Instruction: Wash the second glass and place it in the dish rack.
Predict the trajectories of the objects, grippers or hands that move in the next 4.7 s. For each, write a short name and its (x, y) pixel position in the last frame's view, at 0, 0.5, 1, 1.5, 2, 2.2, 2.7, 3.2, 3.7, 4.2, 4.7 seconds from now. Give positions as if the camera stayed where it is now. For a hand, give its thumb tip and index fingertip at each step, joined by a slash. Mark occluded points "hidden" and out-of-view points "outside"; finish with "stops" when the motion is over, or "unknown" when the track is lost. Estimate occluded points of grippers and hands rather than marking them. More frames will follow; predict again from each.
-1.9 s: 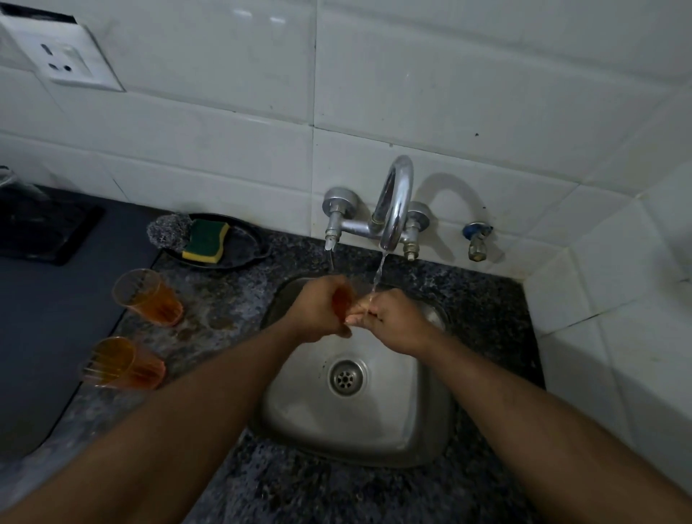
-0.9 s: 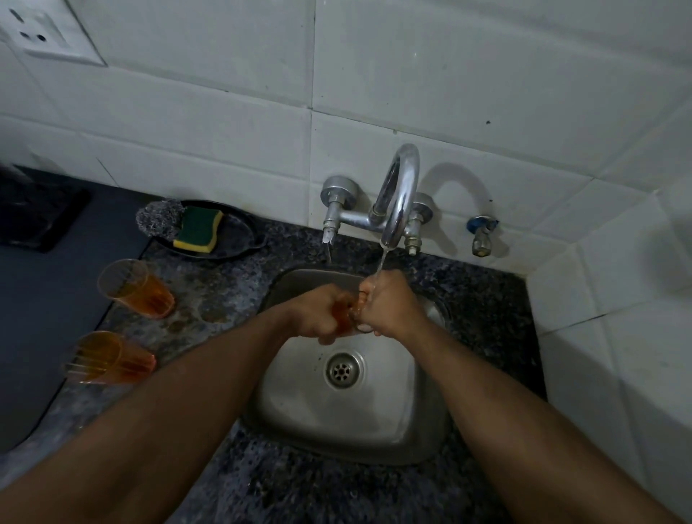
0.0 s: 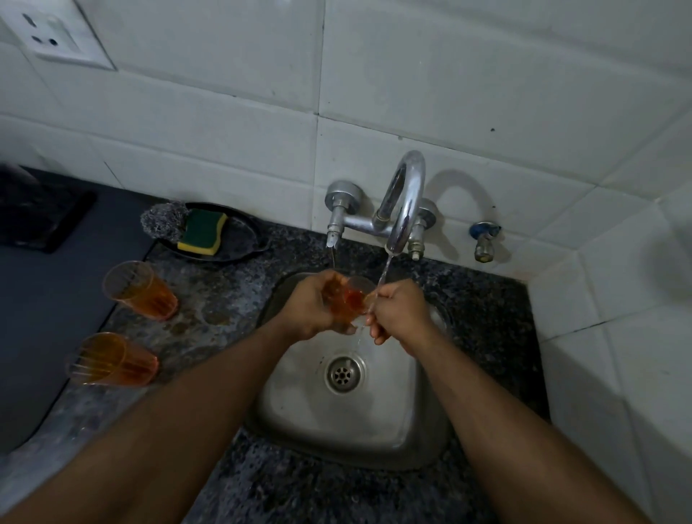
clear drinking glass: (349, 299) (349, 301) (355, 324) (375, 351) (373, 352) (371, 343) (348, 316) (341, 318) (348, 326) (347, 337) (348, 337)
left hand: (350, 334)/(347, 294) (345, 337)/(356, 306) (340, 338)/(368, 317) (357, 310)/(373, 318) (343, 324)/(357, 335) (351, 320)/(364, 336) (348, 272)/(355, 298) (335, 284)/(350, 312) (346, 297)/(350, 314) (356, 300)/(358, 328) (355, 293)/(358, 327)
right hand: (375, 305)/(367, 312) (366, 301)/(362, 305) (353, 354)/(357, 312) (364, 352)/(355, 319) (366, 331)/(359, 352) (357, 326)/(367, 325) (337, 329)/(336, 325) (337, 328)/(329, 326) (338, 336)/(338, 344) (350, 351)/(363, 346) (342, 353)/(368, 348)

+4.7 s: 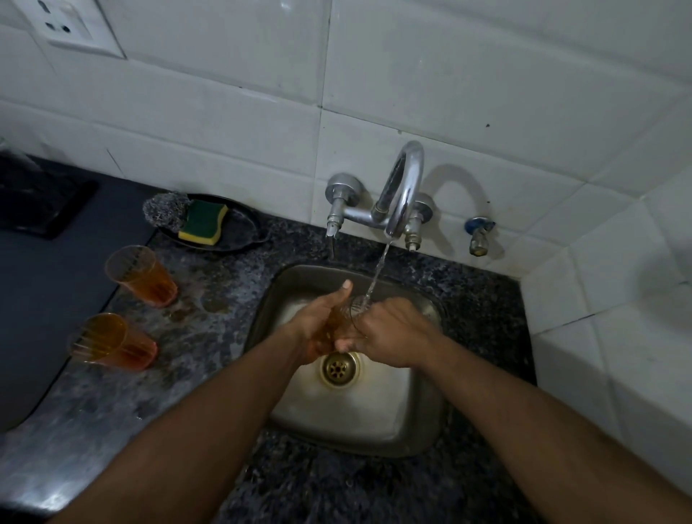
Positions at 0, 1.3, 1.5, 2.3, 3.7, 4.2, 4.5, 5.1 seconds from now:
clear drinking glass: (346, 323) (348, 308) (352, 304) (348, 314) (359, 314) (357, 324) (358, 321) (366, 318)
left hand: (354, 280)/(356, 314) (349, 288)/(350, 305) (356, 274)/(360, 300) (348, 304)/(353, 333) (346, 298)/(372, 310) (357, 282)/(379, 300) (363, 298)/(374, 303) (369, 277)/(388, 302)
right hand: (340, 338)/(365, 334) (344, 323)/(372, 325) (341, 318)/(338, 321) (348, 333)/(365, 316) (346, 327)/(372, 283) (358, 292)/(341, 296) (364, 293)/(348, 294) (384, 281)/(367, 287)

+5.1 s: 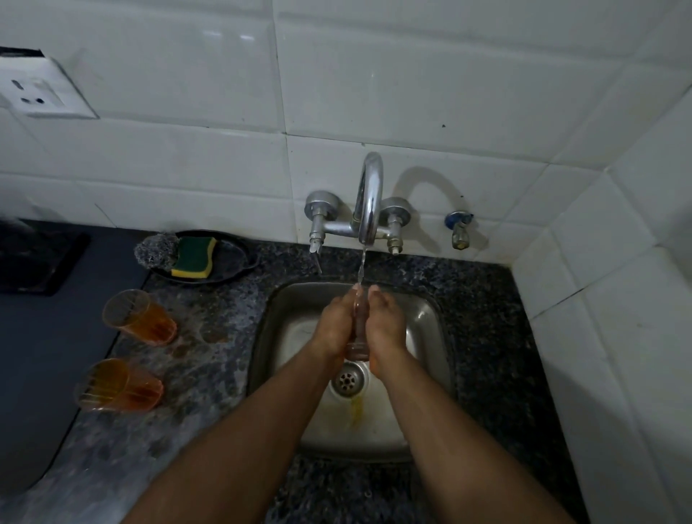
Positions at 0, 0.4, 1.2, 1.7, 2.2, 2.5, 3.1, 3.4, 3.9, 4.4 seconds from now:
clear drinking glass: (359, 326) (347, 327) (366, 309) (363, 316) (355, 314) (343, 311) (356, 310) (367, 314) (340, 311) (342, 314)
left hand: (355, 286)/(377, 308) (338, 283)/(361, 300) (349, 291)/(363, 300) (353, 292)/(367, 307) (338, 289)/(348, 307) (339, 289)/(343, 302) (351, 288)/(363, 300) (357, 290)/(369, 310) (327, 290)/(341, 302) (331, 299)/(346, 325)
right hand: (371, 288)/(357, 295) (340, 300)/(347, 277) (354, 300)/(364, 294) (361, 300)/(366, 301) (343, 316)/(356, 305) (344, 288)/(348, 311) (362, 281)/(365, 295) (381, 292)/(374, 307) (348, 292)/(347, 302) (357, 288)/(345, 297)

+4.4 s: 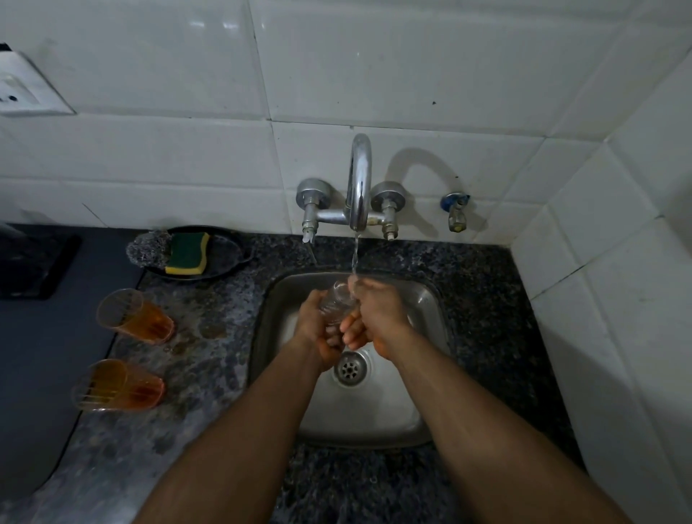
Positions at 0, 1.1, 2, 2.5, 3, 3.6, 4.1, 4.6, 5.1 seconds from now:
clear drinking glass: (338, 304) (354, 300) (346, 310) (344, 299) (342, 308) (337, 349) (338, 349) (318, 356) (311, 355)
chrome tap handle: (308, 242) (308, 242) (307, 240) (305, 227) (305, 229) (307, 247) stops
left hand: (327, 289)/(343, 314) (348, 276)/(358, 285) (328, 252)/(309, 260) (302, 244)/(304, 236) (302, 243)/(301, 236) (327, 330)/(338, 329) (320, 341)/(331, 348) (260, 389)/(267, 350) (254, 410)/(263, 341)
right hand: (352, 276)/(340, 286) (344, 310)/(356, 277) (334, 343)/(355, 310) (328, 332)/(354, 299) (330, 340)/(356, 309) (342, 349)/(366, 346) (339, 370)/(346, 334) (317, 375)/(330, 345) (306, 374)/(321, 339)

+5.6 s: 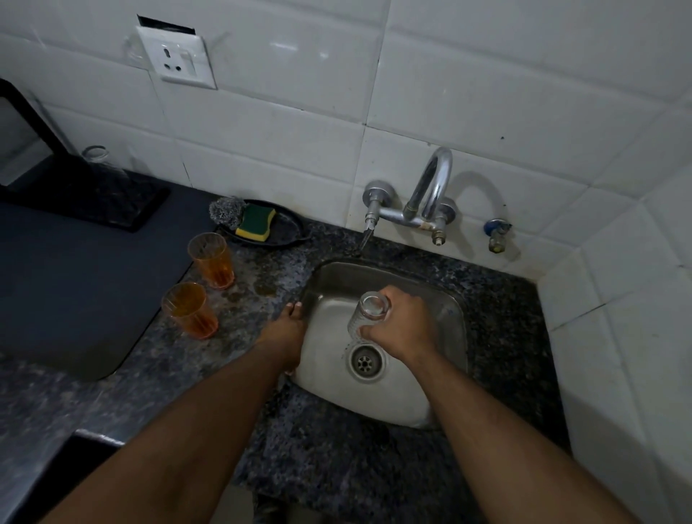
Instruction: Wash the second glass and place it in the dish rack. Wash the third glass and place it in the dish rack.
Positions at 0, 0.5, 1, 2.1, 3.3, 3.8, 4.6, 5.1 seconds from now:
clear drinking glass: (369, 314) (342, 338) (148, 366) (79, 187) stops
drinking glass with orange residue: (190, 310) (190, 310) (190, 310) (190, 310) (190, 310) (190, 310) (237, 313) (381, 294)
left hand: (293, 362)/(308, 307) (291, 365)/(288, 361) (107, 379)/(109, 379) (59, 266)/(38, 228) (52, 260)/(51, 244) (132, 320)/(130, 313) (204, 352)/(195, 331) (346, 273)/(329, 274)
right hand: (358, 332)/(374, 307) (331, 362)/(348, 332) (123, 396)/(145, 356) (56, 197)/(67, 180) (80, 209)/(92, 185) (119, 252)/(145, 237) (215, 334)/(234, 301) (368, 303)/(391, 268)

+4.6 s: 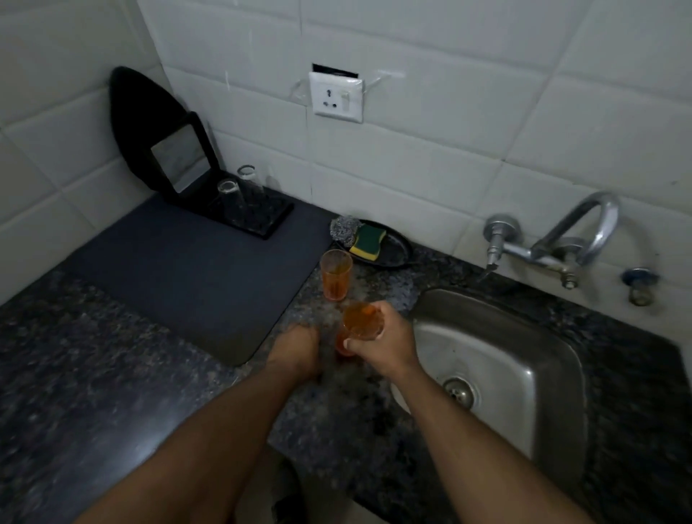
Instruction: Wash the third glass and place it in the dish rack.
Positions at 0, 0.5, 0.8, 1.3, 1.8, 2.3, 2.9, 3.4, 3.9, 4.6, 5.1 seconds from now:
drinking glass with orange residue: (358, 328) (506, 333) (533, 320) (529, 317) (527, 319) (521, 311) (511, 305) (496, 325) (500, 314) (501, 313) (500, 325)
left hand: (324, 359)/(315, 338) (469, 306)/(450, 304) (505, 270)/(485, 272) (492, 265)/(482, 266) (493, 262)/(485, 275) (510, 345)/(528, 318) (513, 335)/(521, 304) (485, 351)/(503, 329) (505, 352)/(513, 314) (510, 350)/(513, 309) (502, 353)/(514, 320)
right hand: (344, 346)/(362, 319) (499, 342)/(525, 309) (524, 320)/(553, 297) (520, 317)/(550, 294) (520, 321)/(550, 296) (512, 320)/(544, 293) (512, 325)/(512, 328) (511, 344)/(512, 344) (509, 335)/(516, 338) (511, 335)/(514, 335) (513, 345)/(513, 340)

